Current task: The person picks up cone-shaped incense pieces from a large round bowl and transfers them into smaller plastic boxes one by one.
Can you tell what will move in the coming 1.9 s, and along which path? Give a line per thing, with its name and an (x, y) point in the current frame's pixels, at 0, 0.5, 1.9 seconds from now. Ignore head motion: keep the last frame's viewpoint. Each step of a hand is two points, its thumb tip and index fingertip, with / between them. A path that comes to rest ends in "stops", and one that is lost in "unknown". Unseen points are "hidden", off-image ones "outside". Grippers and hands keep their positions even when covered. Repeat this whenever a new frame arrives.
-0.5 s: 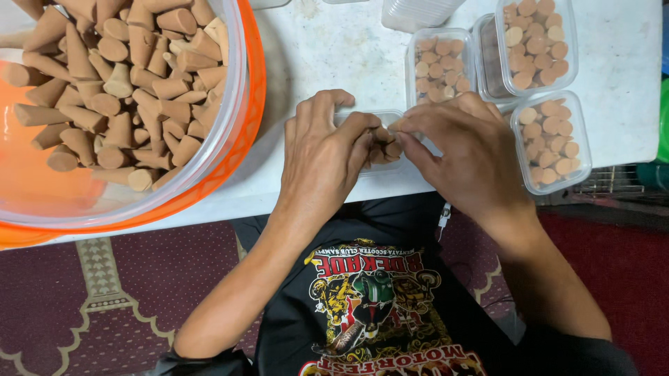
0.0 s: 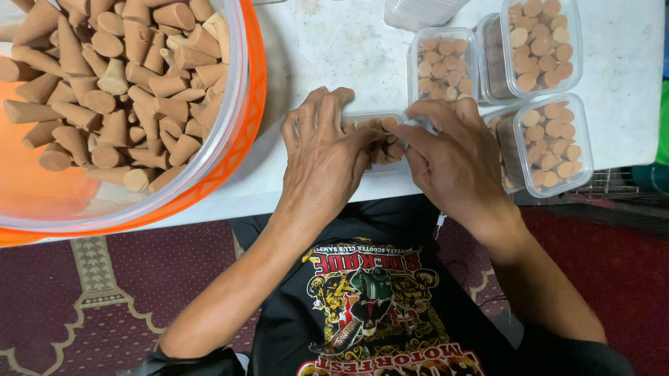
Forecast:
left hand: (363, 144)/(381, 133) (355, 143)/(372, 123) outside
right hand: (416, 136)/(389, 124) (418, 135)/(391, 124) (39, 79)/(4, 60)

